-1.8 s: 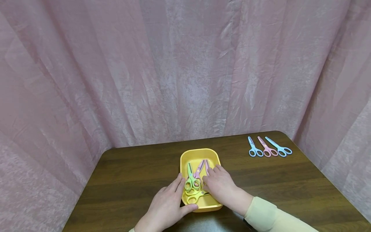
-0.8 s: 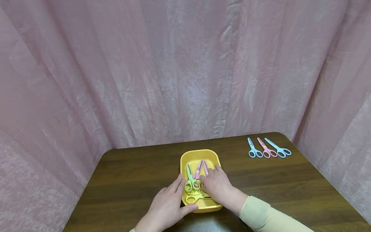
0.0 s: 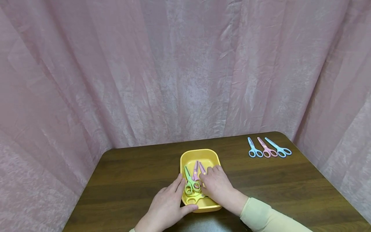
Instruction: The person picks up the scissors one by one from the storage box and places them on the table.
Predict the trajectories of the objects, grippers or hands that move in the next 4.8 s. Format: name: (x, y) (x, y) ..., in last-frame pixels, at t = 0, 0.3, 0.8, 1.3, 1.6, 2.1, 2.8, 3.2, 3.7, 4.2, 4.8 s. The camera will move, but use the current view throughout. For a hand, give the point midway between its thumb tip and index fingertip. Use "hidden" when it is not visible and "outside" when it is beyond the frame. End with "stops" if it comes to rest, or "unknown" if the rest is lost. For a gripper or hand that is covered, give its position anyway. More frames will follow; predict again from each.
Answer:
pink scissors: (203, 171) (203, 171) (204, 170) (212, 166) (218, 165) (228, 161) (237, 162) (238, 166) (239, 171) (239, 174) (239, 177)
right hand: (201, 183) (203, 183) (204, 182) (212, 177) (217, 176) (227, 173) (235, 173) (236, 177) (237, 180) (238, 185) (237, 189)

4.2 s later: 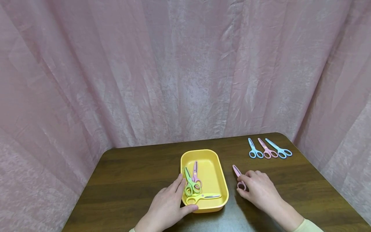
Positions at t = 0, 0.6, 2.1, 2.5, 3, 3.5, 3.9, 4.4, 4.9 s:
pink scissors: (239, 175) (239, 178) (239, 179) (239, 180) (240, 181) (240, 181) (242, 180) (249, 176) (250, 171)
right hand: (238, 185) (238, 190) (236, 192) (235, 194) (236, 197) (236, 198) (238, 196) (244, 192) (244, 185)

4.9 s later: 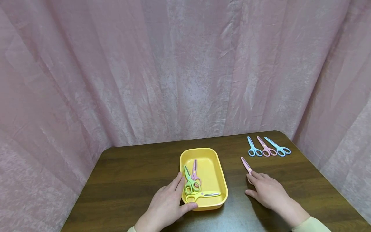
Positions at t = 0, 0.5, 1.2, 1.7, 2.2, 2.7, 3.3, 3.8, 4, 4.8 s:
pink scissors: (249, 169) (246, 163) (242, 156) (239, 152) (239, 148) stops
right hand: (244, 183) (241, 176) (236, 168) (233, 162) (231, 158) (232, 157) (233, 157) (233, 157) (233, 157) (229, 159)

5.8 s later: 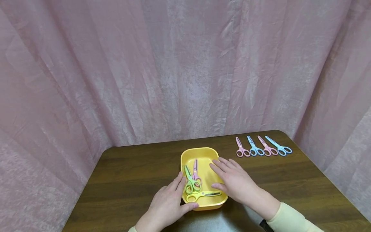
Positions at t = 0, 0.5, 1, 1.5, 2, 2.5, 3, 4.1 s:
right hand: (210, 174) (202, 187) (202, 193) (203, 191) (204, 185) (194, 183) (193, 186) (195, 187)

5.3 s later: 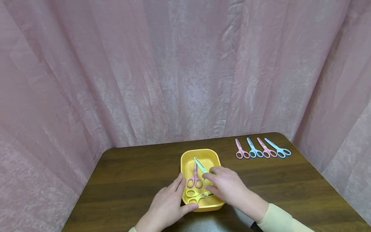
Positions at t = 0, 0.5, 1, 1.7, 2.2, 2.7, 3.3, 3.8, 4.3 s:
green scissors: (204, 170) (214, 167) (224, 165) (234, 166) (237, 169) (237, 174) (237, 177) stops
right hand: (203, 182) (212, 179) (221, 177) (230, 176) (233, 180) (234, 185) (233, 188) (234, 189) (235, 192)

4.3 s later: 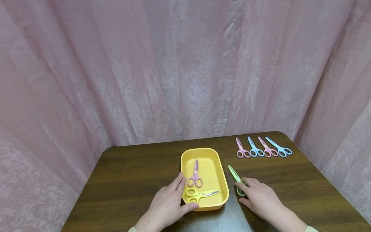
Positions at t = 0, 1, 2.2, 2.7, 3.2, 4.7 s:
green scissors: (238, 179) (238, 179) (235, 172) (232, 165) (229, 161) (228, 149)
right hand: (235, 191) (235, 197) (231, 186) (227, 178) (224, 172) (222, 160)

